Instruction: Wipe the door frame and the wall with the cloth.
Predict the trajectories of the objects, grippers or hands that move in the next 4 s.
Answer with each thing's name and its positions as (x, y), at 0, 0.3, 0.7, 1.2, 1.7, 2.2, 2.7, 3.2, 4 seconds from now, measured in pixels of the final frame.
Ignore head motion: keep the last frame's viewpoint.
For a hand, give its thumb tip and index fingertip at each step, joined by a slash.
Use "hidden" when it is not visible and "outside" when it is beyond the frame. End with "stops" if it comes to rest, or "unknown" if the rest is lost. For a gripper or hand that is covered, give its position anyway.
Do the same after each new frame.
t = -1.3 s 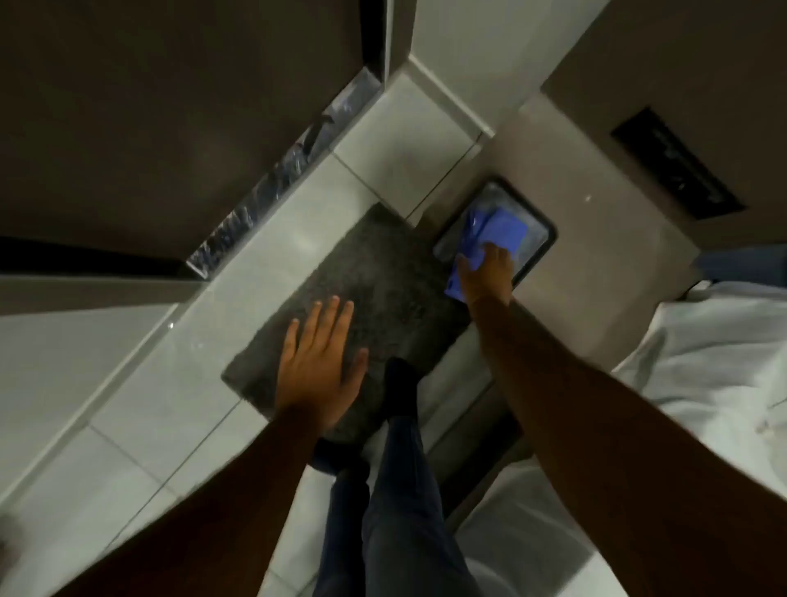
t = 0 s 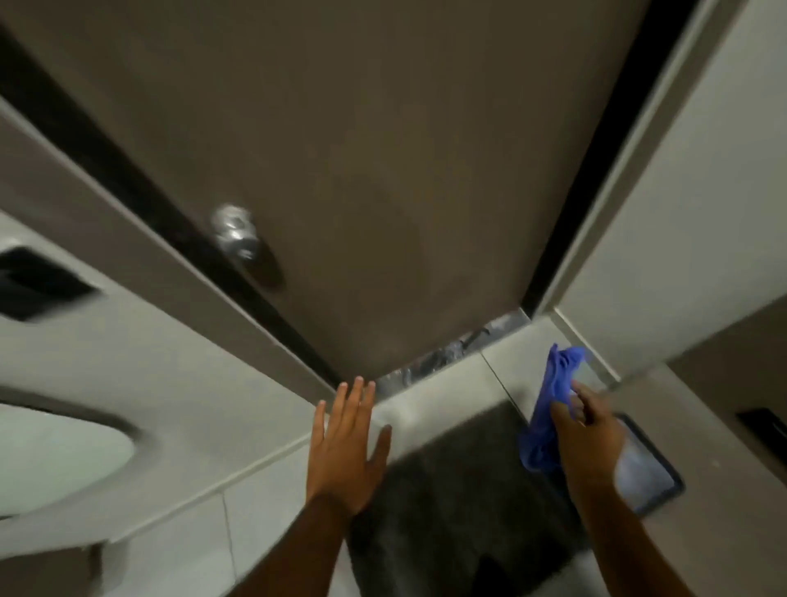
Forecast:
blue cloth: (551, 406) (296, 169) outside outside outside hidden hidden outside (220, 298)
left hand: (379, 415)/(358, 371) (121, 298)/(74, 229) unknown
right hand: (548, 396)/(556, 370) (315, 204)/(306, 126) outside outside outside unknown

